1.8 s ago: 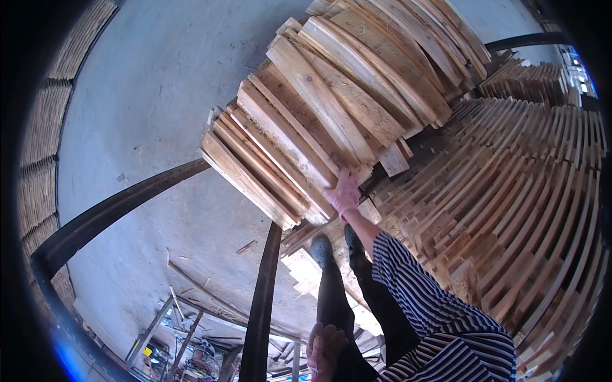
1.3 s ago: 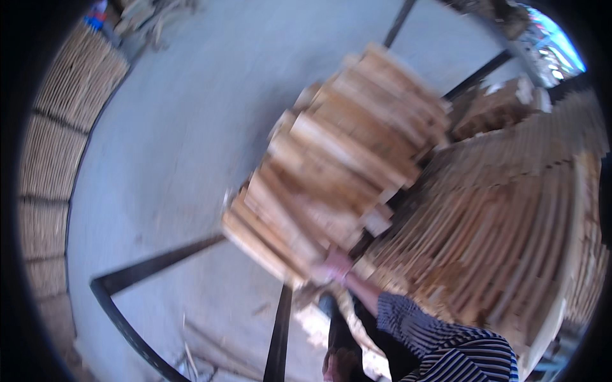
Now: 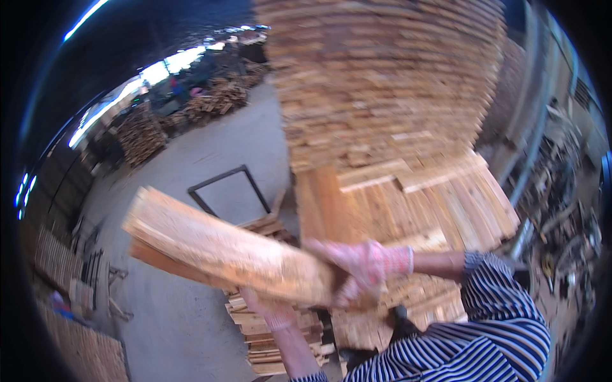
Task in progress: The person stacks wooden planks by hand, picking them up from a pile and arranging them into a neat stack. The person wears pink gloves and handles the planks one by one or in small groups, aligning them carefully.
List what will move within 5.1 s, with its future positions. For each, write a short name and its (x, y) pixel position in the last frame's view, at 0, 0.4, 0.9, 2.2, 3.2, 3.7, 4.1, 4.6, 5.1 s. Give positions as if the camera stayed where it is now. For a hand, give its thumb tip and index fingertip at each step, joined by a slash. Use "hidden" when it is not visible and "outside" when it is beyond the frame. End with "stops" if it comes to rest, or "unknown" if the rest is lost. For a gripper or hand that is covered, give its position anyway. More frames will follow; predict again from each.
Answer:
light wooden plank: (234, 267) (343, 149) (358, 157) (398, 259) (411, 243) stops
narrow wooden plank: (239, 248) (373, 140) (478, 192) (471, 191) stops
left hand: (236, 282)/(244, 255) (376, 204)/(366, 184) (369, 158)/(357, 154) (420, 269)/(410, 238) (313, 220)/(301, 225) (272, 229)/(269, 229) (347, 376)/outside (322, 358)/(332, 356) (314, 357)/(316, 350)
right hand: (337, 302)/(308, 245) (400, 196)/(382, 167) (492, 207)/(478, 177) (468, 193)/(473, 182) (349, 221)/(359, 204) (351, 212)/(359, 194) (302, 321)/(288, 303) (320, 345)/(307, 334) (309, 337)/(304, 334)

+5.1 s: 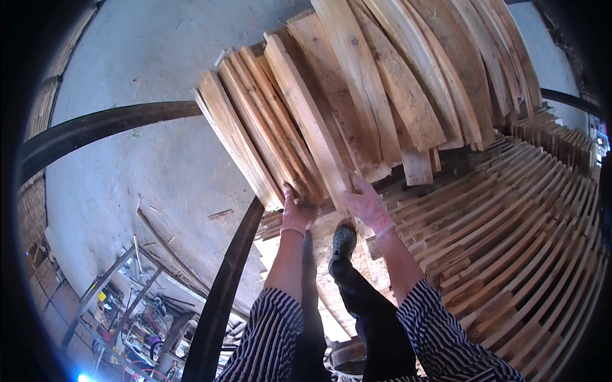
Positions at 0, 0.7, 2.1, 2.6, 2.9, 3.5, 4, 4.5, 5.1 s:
bundle of wooden planks: (296, 129) (245, 129) hidden hidden hidden hidden hidden hidden hidden
right hand: (341, 197)/(342, 171) (288, 160)/(292, 157) unknown

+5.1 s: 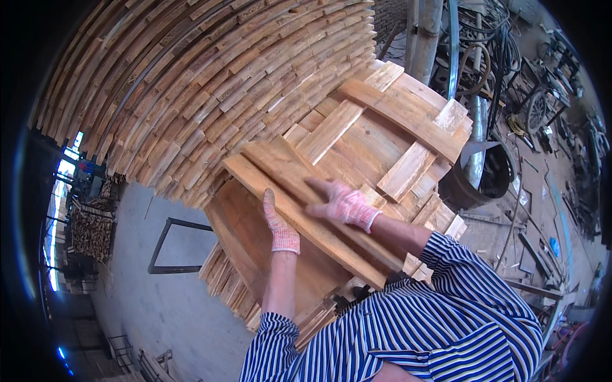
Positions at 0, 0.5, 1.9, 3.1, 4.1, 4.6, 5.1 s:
narrow wooden plank: (404, 117) (404, 117) (366, 123) hidden hidden hidden hidden
bundle of wooden planks: (311, 210) (310, 223) (316, 196) hidden hidden hidden hidden
bundle of narrow wooden planks: hidden hidden hidden (296, 375) (320, 342) (315, 343) (312, 341)
left hand: (265, 193)/(280, 184) (267, 191)/(281, 186) (345, 191)/(313, 167) (360, 337)/(365, 338) (334, 334)/(338, 341) (331, 338)/(338, 341) (328, 331)/(334, 336)
right hand: (308, 211)/(311, 180) (333, 187)/(337, 163) (364, 130)/(369, 120) (323, 354)/(312, 342) (332, 329)/(327, 321) (323, 331)/(322, 323) (327, 330)/(322, 322)

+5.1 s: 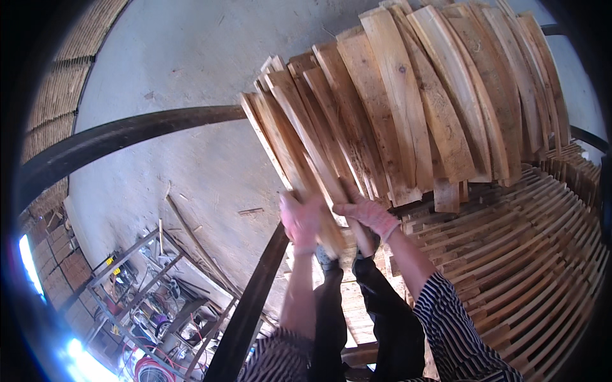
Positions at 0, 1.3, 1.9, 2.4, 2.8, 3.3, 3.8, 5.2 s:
bundle of narrow wooden planks: (311, 167) hidden hidden outside outside outside hidden hidden

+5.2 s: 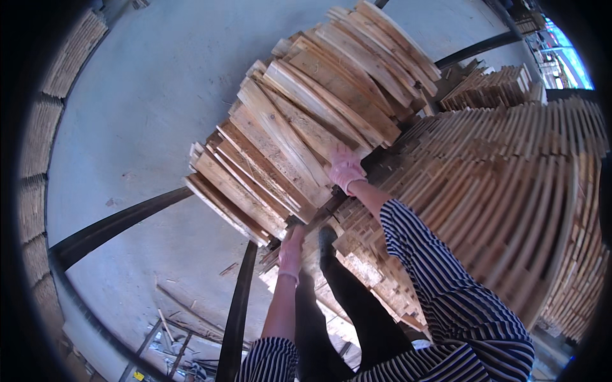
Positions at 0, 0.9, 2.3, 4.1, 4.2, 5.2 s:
small bundle of wooden planks: (311, 129) (260, 167) (402, 90) (516, 327) (517, 329) (493, 275)
left hand: (300, 227)/(301, 228) (270, 198)/(271, 195) (545, 271)/(520, 232) (548, 346)/(541, 339) (549, 350)/(543, 340) (510, 337)/(538, 303)
right hand: (326, 169)/(332, 146) (291, 206)/(303, 190) outside/(511, 370) (530, 365)/(534, 350) (529, 367)/(530, 353) outside

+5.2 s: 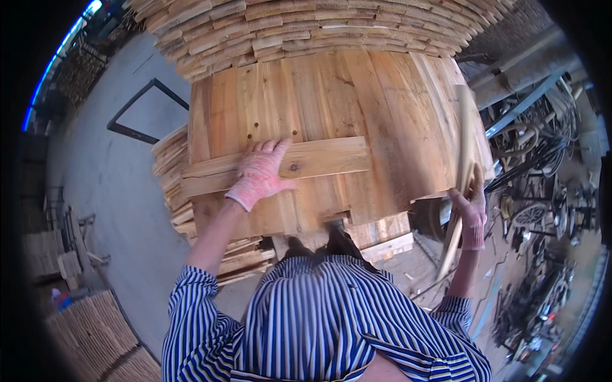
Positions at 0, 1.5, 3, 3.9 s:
small bundle of wooden planks: (277, 165) (296, 181) stops
bundle of wide wooden planks: hidden (198, 265) (220, 262) (152, 274)
left hand: (288, 189)/(281, 140) (276, 271)/(260, 272) (241, 262)/(248, 259) (132, 306)/(132, 275)
right hand: (453, 192)/(472, 167) (277, 274)/(271, 258) (232, 261)/(238, 254) (165, 310)/(134, 267)

